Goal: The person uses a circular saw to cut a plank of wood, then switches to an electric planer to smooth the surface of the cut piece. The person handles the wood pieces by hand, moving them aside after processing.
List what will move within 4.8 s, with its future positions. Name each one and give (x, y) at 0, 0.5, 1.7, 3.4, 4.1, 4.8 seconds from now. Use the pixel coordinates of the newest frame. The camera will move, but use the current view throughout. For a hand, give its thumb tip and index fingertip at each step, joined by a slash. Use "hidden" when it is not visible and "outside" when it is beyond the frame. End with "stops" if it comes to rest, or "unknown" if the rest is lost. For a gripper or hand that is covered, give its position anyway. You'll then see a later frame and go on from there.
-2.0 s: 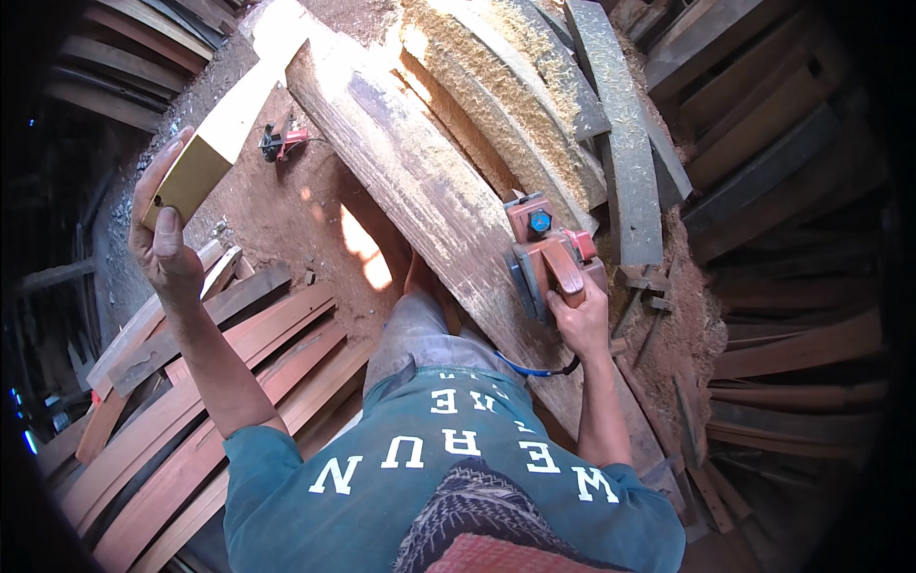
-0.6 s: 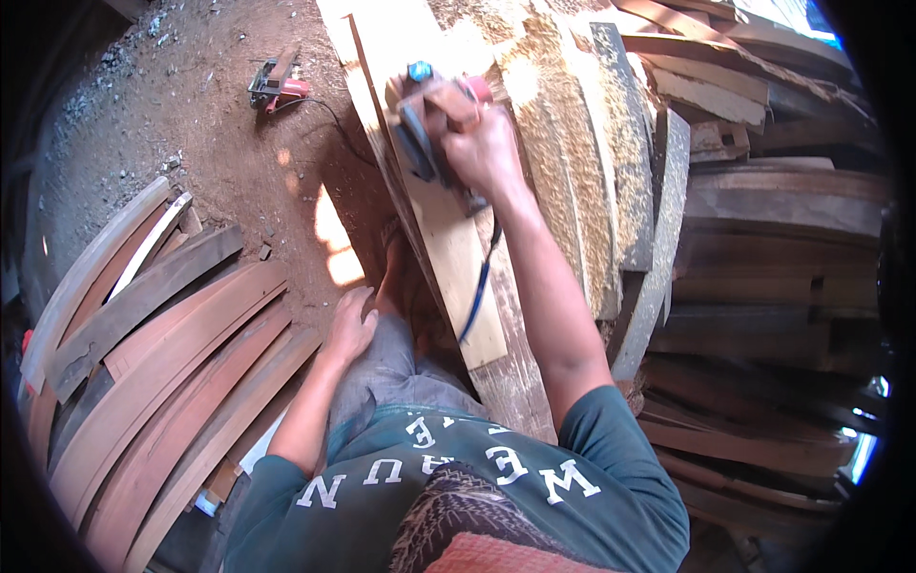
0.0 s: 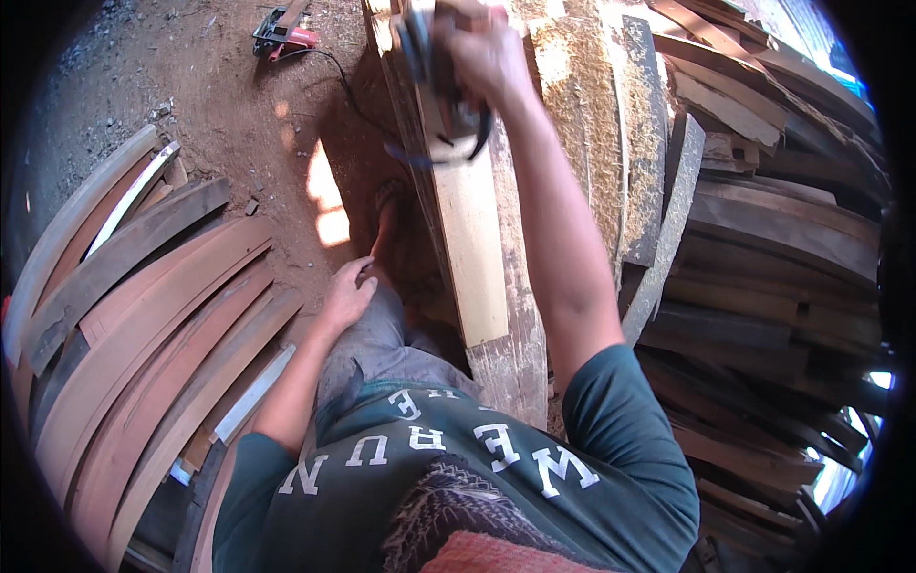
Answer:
red electric hand planer: (444, 60) (496, 362) outside (544, 347) (539, 349) (536, 345)
pale smooth wooden plank: (455, 172) (455, 172) (457, 143) (564, 482) stops
left hand: (371, 279)/(369, 259) (473, 358)/(494, 341) (470, 336)/(472, 334) outside outside outside
right hand: (446, 32)/(445, 35) (491, 397)/(494, 380) outside (527, 387)/(534, 375) (526, 383)/(534, 368) (533, 374)/(542, 358)

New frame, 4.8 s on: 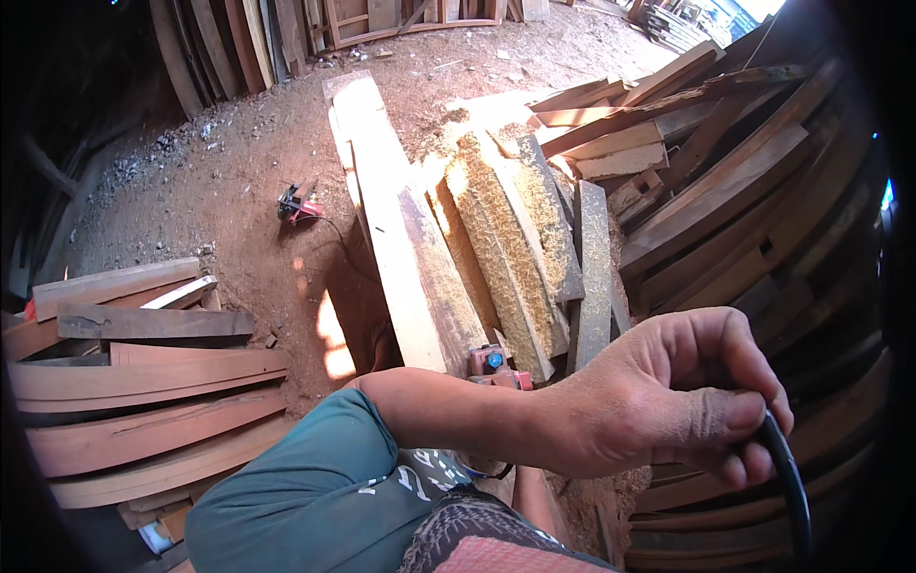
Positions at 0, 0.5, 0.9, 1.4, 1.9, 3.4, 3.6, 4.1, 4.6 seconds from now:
red electric hand planer: (497, 372) (501, 351) (502, 384) (505, 381) (504, 374) (440, 316) (410, 233) (431, 294) (465, 365)
pale smooth wooden plank: (394, 244) (394, 244) (387, 235) (400, 232) (341, 156) (396, 249) stops
right hand: (502, 403)/(509, 388) (499, 404)/(505, 389) (501, 399)/(508, 385) (502, 403)/(509, 387) (500, 397)/(505, 382) (444, 334)/(449, 325) (411, 232)/(413, 233) (441, 315)/(441, 302) (465, 394)/(469, 383)

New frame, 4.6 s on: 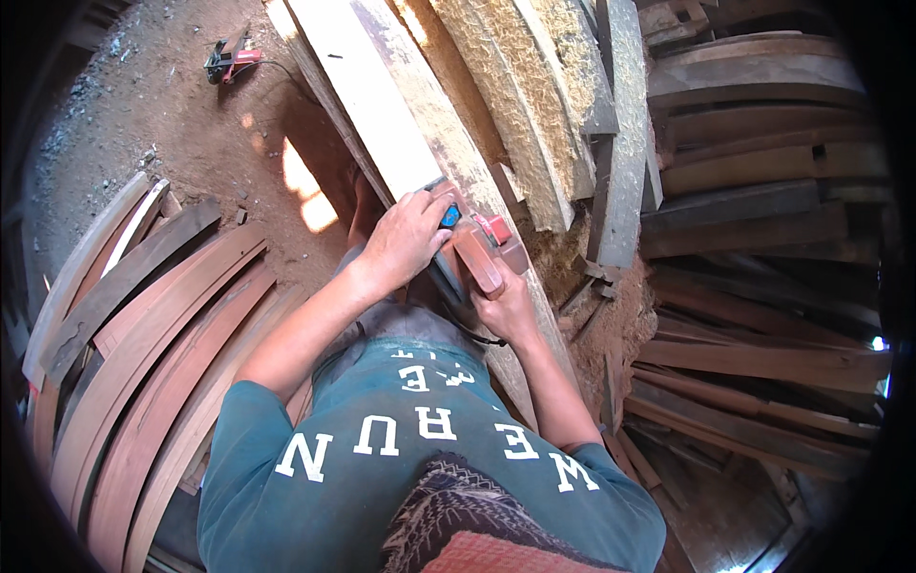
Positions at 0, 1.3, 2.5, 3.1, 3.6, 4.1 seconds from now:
red electric hand planer: (471, 251) (367, 59) outside outside (472, 234) (453, 260)
left hand: (443, 235)/(451, 194) (281, 188)/(275, 171) (265, 183)/(264, 182) (274, 225)/(272, 224) (324, 247)/(320, 235) (422, 302)/(414, 291)
right hand: (474, 286)/(477, 269) (379, 84)/(384, 77) outside outside (478, 274)/(480, 253) (470, 298)/(470, 278)

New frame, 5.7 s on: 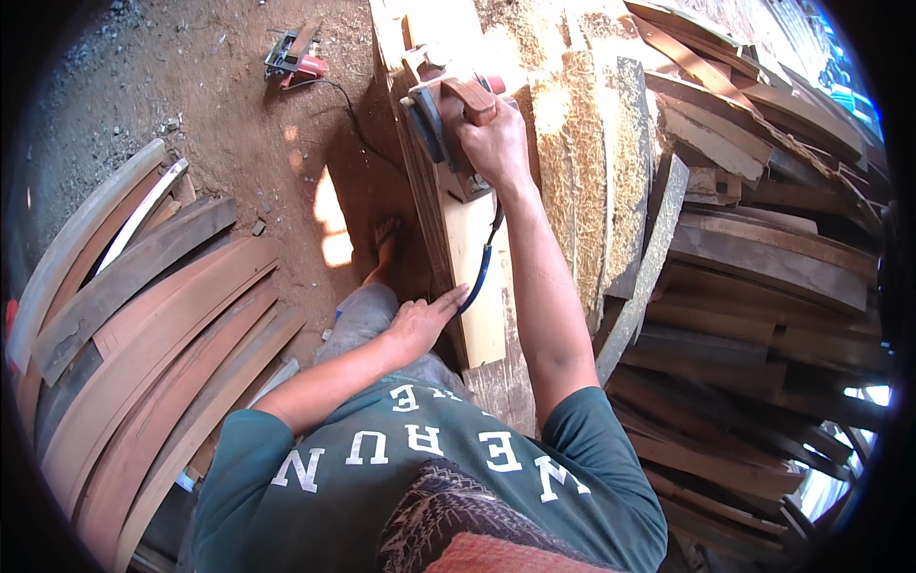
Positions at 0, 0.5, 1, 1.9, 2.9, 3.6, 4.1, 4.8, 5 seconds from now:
red electric hand planer: (452, 115) (427, 10) (496, 212) (507, 394) (508, 387) (517, 409) (509, 420) stops
pale smooth wooden plank: (464, 208) (464, 208) (464, 208) (428, 192) (432, 223) (368, 288) (301, 389) (241, 358) (226, 340)
left hand: (426, 322)/(459, 293) (422, 323)/(454, 298) (410, 287)/(426, 269) (428, 340)/(406, 315) (425, 358)/(417, 340) (337, 395)/(338, 377) (267, 465)/(261, 451) (210, 377)/(198, 375) (202, 366)/(191, 361)
right hand: (459, 116)/(468, 107) outside (506, 224)/(501, 212) (504, 415)/(512, 398) (507, 408)/(513, 390) (537, 400)/(542, 389) (499, 405)/(505, 390) (458, 425)/(467, 409) (433, 419)/(443, 401)

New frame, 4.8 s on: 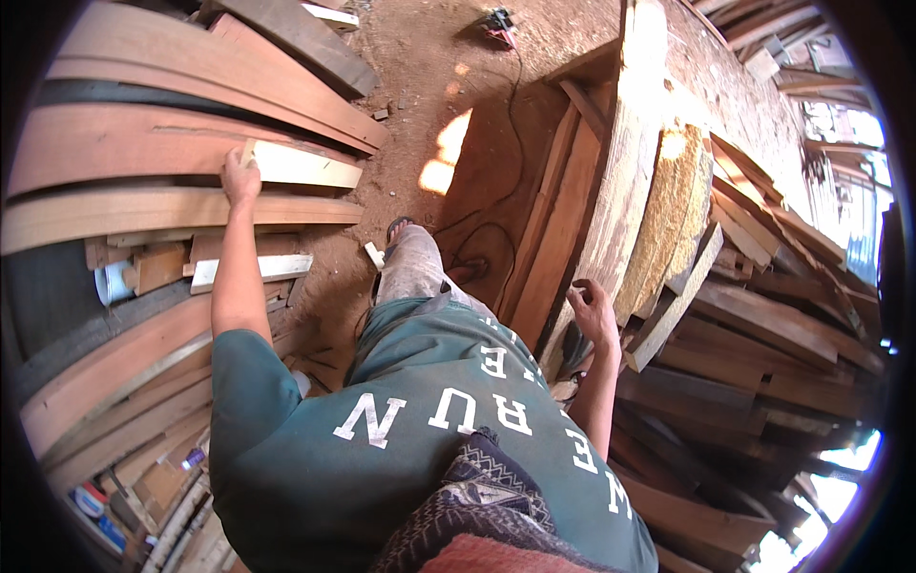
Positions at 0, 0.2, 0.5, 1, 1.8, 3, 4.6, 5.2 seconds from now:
red electric hand planer: (577, 347) (577, 347) (577, 347) (577, 347) (596, 317) (522, 253) (578, 337) (578, 337)
pale smooth wooden plank: (303, 166) (280, 158) (282, 148) stops
weathered grey wooden plank: (678, 298) (678, 298) (678, 298) (678, 298) (678, 298) (678, 298) (664, 277) (662, 345)
left hand: (251, 161)/(235, 154) (232, 164)/(218, 158) (275, 171)/(266, 163) (443, 198)/(438, 185) (597, 300)/(583, 301) (497, 235)/(502, 250) (548, 304)/(540, 298) (647, 329)/(641, 344)
right hand: (568, 288)/(573, 280) (544, 274)/(551, 267) (540, 308)/(558, 305) (543, 373)/(548, 372) (558, 366)/(557, 367) (568, 259)/(567, 257) (622, 319)/(614, 314) (604, 397)/(629, 409)

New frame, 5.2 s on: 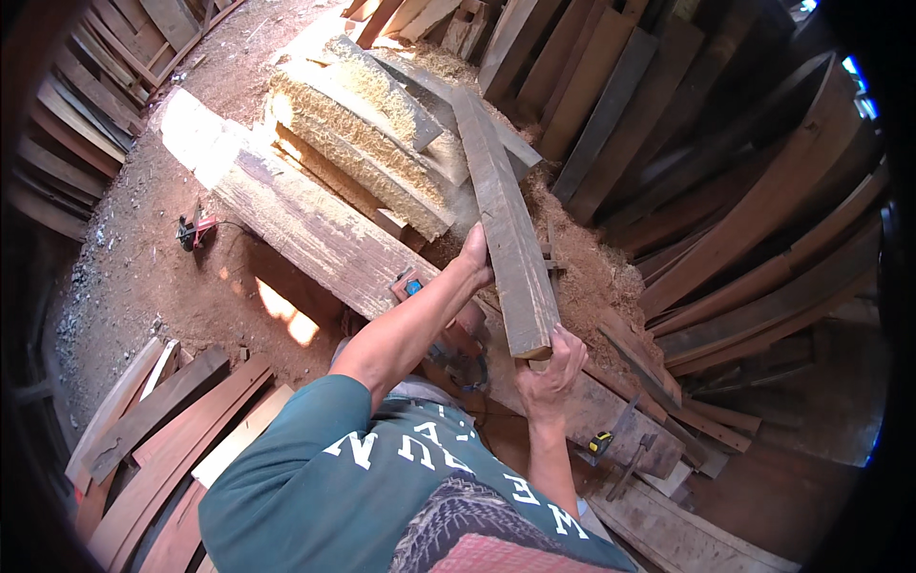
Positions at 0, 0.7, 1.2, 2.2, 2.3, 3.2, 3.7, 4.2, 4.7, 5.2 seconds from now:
red electric hand planer: (451, 332) (451, 332) (451, 332) (447, 320) (448, 320) (398, 280) (317, 219) (224, 141) (202, 119) (298, 212)
weathered grey wooden plank: (504, 222) (291, 220) (251, 216) (185, 180) (185, 180) (296, 208) (278, 198) (274, 197) (264, 186) (272, 188)
left hand: (499, 211)/(525, 220) (297, 234)/(309, 245) (331, 310)/(339, 308) (175, 253)/(177, 236) (178, 250)/(178, 236) (316, 262)/(306, 261) (284, 228)/(272, 218) (290, 239)/(276, 230) (285, 236)/(270, 225) (284, 234)/(278, 227)
right hand: (518, 351)/(550, 335) (379, 332)/(404, 299) (343, 306)/(342, 304) (463, 339)/(473, 312) (462, 344)/(471, 318) (415, 299)/(416, 286) (338, 234)/(341, 226) (233, 141)/(240, 139) (190, 112)/(196, 115) (321, 224)/(320, 216)

